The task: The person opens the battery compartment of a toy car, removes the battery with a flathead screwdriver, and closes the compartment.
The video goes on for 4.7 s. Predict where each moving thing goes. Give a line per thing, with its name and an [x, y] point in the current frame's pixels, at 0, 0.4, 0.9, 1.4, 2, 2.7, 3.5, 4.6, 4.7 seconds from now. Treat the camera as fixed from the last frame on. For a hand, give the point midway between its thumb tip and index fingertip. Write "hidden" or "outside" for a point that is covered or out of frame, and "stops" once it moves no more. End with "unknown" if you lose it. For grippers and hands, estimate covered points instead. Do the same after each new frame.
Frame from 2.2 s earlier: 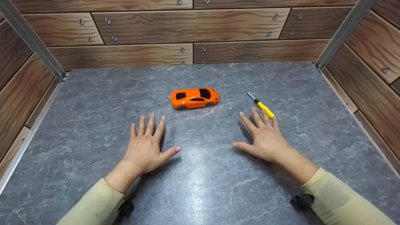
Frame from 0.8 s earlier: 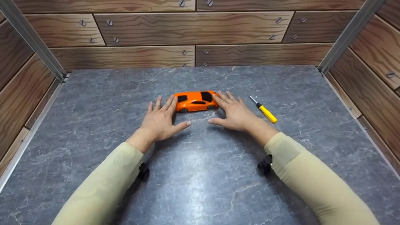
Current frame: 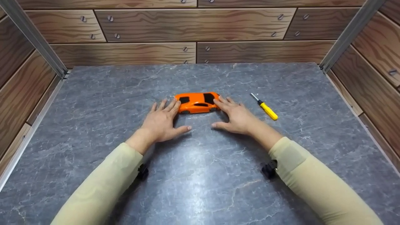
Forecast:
orange toy car: [198, 103] [199, 110] [201, 119] [202, 126] [204, 132] [206, 135] stops
left hand: [192, 117] [193, 125] [194, 136] [195, 144] unknown
right hand: [218, 115] [220, 124] [223, 134] unknown

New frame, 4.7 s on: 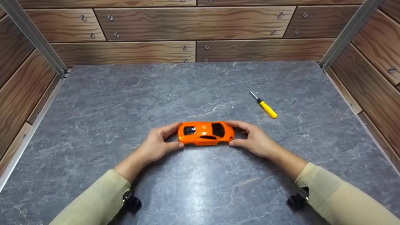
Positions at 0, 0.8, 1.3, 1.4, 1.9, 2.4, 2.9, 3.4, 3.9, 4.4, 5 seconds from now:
orange toy car: [206, 134] [206, 132] [208, 130] [208, 128] [209, 125] [210, 122] [209, 123] [210, 123] [210, 124] [209, 129] [209, 131]
left hand: [189, 136] [189, 134] [190, 131] [190, 129] [190, 125] [189, 122] [187, 120] [188, 119] [190, 120] [190, 126] [191, 129]
right hand: [231, 135] [233, 133] [237, 132] [237, 131] [241, 128] [243, 127] [243, 126] [243, 124] [241, 124] [239, 129] [238, 130]

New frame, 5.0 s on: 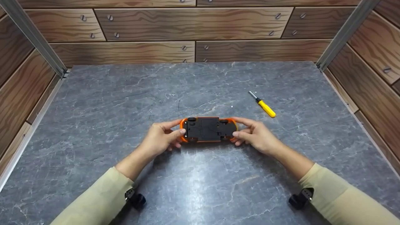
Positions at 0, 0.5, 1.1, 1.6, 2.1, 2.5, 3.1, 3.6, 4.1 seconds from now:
left hand: [191, 128] [192, 130] [191, 130] [186, 130] [185, 129] [192, 140] [193, 145] [194, 146] [196, 153]
right hand: [238, 129] [236, 130] [236, 128] [238, 128] [245, 123] [236, 133] [230, 143] unknown

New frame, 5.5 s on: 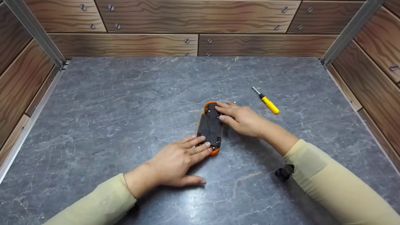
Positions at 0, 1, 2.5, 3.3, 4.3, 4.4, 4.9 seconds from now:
left hand: [215, 166] [223, 160] [207, 126] stops
right hand: [223, 115] [220, 110] [223, 122] [223, 123] stops

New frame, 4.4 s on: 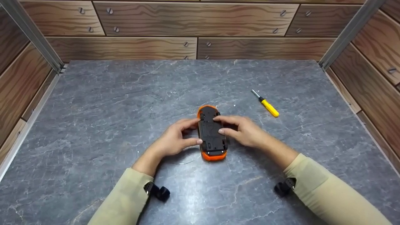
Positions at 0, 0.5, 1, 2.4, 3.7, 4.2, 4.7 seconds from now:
black battery cover: [212, 130] [212, 130] [212, 130] [212, 129] [222, 111] [233, 111] [236, 111]
right hand: [222, 127] [221, 128] [221, 129] [223, 124] [236, 112] [247, 115] [249, 116]

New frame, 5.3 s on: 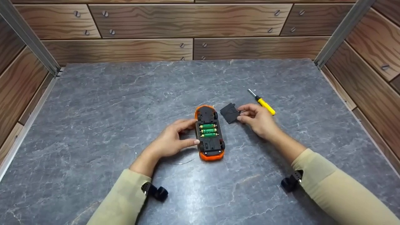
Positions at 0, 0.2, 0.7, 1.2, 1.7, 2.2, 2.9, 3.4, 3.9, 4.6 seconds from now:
right hand: [242, 117] [241, 118] [241, 118] [242, 118] [245, 117] [265, 101] [268, 101] [265, 104] [263, 106] [264, 107]

